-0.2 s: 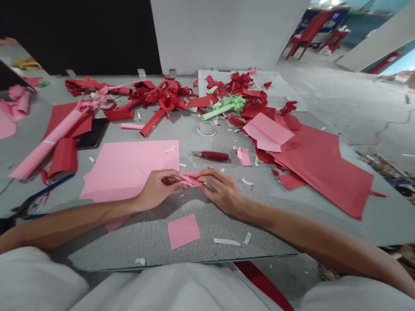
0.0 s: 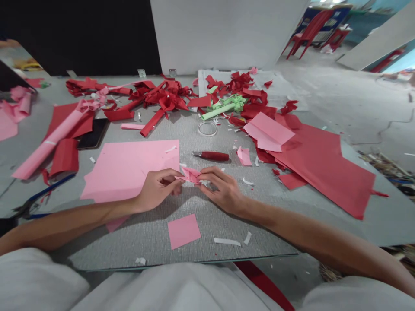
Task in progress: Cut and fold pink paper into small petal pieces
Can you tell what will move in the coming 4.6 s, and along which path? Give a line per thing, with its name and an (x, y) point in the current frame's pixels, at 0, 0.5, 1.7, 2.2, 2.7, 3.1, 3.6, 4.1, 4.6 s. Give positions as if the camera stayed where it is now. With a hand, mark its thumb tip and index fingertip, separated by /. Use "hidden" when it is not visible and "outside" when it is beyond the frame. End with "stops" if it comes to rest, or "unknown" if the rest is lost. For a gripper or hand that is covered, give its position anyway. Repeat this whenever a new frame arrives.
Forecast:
folded pink paper petal: (190, 177) (188, 184) (189, 186) (191, 186) (188, 181) (187, 176) (187, 177) stops
narrow folded pink paper petal: (192, 175) (189, 181) (190, 185) (191, 185) (189, 181) (188, 175) stops
left hand: (187, 180)/(184, 183) (189, 187)/(184, 180) (187, 185)/(190, 185) (189, 182)/(189, 189) (190, 176)/(188, 188) (188, 172)/(186, 180) (189, 179)/(190, 174) (188, 185)/(190, 177) (188, 182)/(189, 174)
right hand: (197, 182)/(193, 181) (194, 188)/(192, 189) (191, 190)/(185, 184) (192, 184)/(192, 195) (192, 181)/(192, 192) (195, 178)/(195, 177) (195, 176)/(195, 181) (196, 181)/(194, 176) (194, 178)/(194, 177)

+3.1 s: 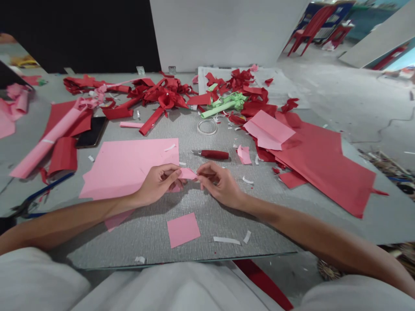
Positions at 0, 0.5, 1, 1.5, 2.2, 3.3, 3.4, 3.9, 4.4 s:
left hand: (187, 171)/(186, 178) (188, 178)/(190, 173) (188, 184)/(190, 176) (187, 181)/(189, 173) (189, 181)/(189, 173) (185, 172)/(182, 168) (186, 173)/(181, 172) (186, 177)/(186, 173) (186, 180)/(189, 180)

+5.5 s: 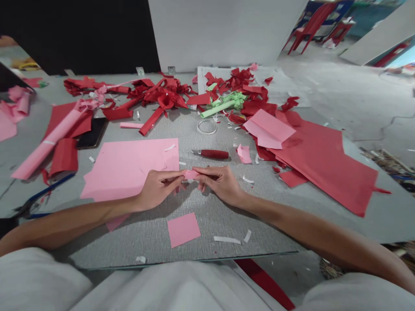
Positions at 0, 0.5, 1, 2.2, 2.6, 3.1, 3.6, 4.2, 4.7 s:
left hand: (185, 178)/(190, 173) (187, 180)/(191, 170) (186, 178)/(191, 169) (184, 169)/(183, 170) (186, 171)/(184, 164) (187, 175)/(179, 175) (189, 182)/(182, 181) (190, 182)/(180, 182) (188, 177)/(185, 179)
right hand: (192, 177)/(186, 173) (192, 174)/(186, 172) (191, 175)/(184, 175) (198, 168)/(192, 169) (196, 170)/(197, 172) (198, 170)/(191, 169) (195, 176)/(196, 164) (196, 169)/(197, 170) (197, 169)/(197, 170)

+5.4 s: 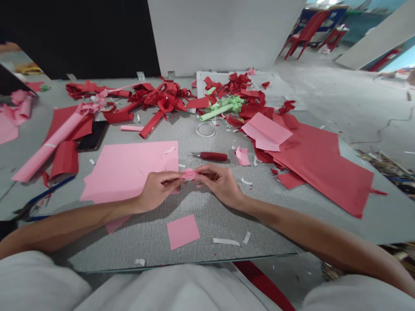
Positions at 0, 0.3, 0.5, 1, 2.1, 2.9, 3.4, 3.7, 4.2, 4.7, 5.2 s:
folded pink paper petal: (189, 175) (188, 176) (189, 175) (190, 175) (191, 184) (191, 182) (191, 183) (190, 185) (192, 178) stops
narrow folded pink paper petal: (190, 174) (189, 175) (190, 174) (190, 174) (192, 184) (191, 181) (191, 182) (191, 184) (192, 178) stops
left hand: (187, 179)/(188, 177) (186, 177)/(185, 176) (186, 179)/(187, 175) (186, 178)/(186, 181) (194, 182)/(188, 191) (193, 185)/(189, 187) (191, 186)/(190, 179) (191, 186)/(188, 188) (192, 181)/(182, 178) (190, 183)/(189, 184) (190, 183)/(189, 185)
right hand: (192, 177)/(192, 174) (190, 180)/(192, 179) (192, 179)/(192, 180) (190, 181)/(191, 179) (195, 179)/(184, 183) (191, 188)/(185, 186) (195, 183)/(190, 186) (193, 187)/(185, 187) (193, 182)/(187, 178) stops

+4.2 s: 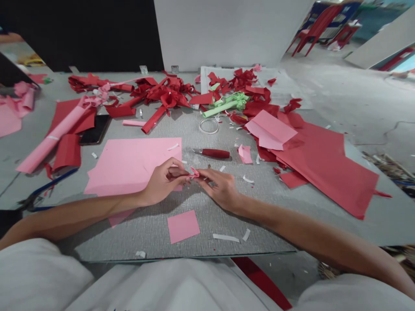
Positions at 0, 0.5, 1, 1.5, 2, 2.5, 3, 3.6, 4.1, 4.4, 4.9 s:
folded pink paper petal: (194, 175) (195, 174) (194, 175) (192, 175) (190, 172) (207, 154) (205, 157) stops
narrow folded pink paper petal: (195, 174) (195, 172) (194, 174) (193, 175) (191, 172) (207, 154) (204, 155) stops
small creased pink paper piece: (245, 154) (245, 154) (245, 154) (245, 154) (245, 154) (245, 154) (241, 151) (211, 148) (208, 160) (191, 172) (192, 180)
red craft knife: (213, 153) (213, 153) (213, 153) (213, 153) (213, 153) (219, 142) stops
large pink paper sheet: (132, 177) (132, 177) (132, 177) (132, 177) (132, 177) (131, 178) (136, 181) (138, 178) (143, 177) stops
left hand: (193, 177)/(183, 174) (192, 179)/(191, 180) (192, 179)/(190, 181) (187, 173)/(185, 179) (185, 170)/(183, 173) (158, 156)/(157, 151) (158, 149)/(160, 141) (166, 158)/(172, 161) (190, 197)/(195, 192) (194, 186)/(195, 168) (190, 176)/(191, 173)
right hand: (194, 178)/(188, 174) (196, 177)/(190, 173) (197, 177)/(190, 173) (198, 176)/(189, 176) (198, 168)/(194, 173) (212, 155)/(206, 151) (239, 153)/(243, 161) (219, 165)/(205, 161) (213, 174)/(202, 171) (200, 187)/(190, 188) (197, 174)/(194, 173)

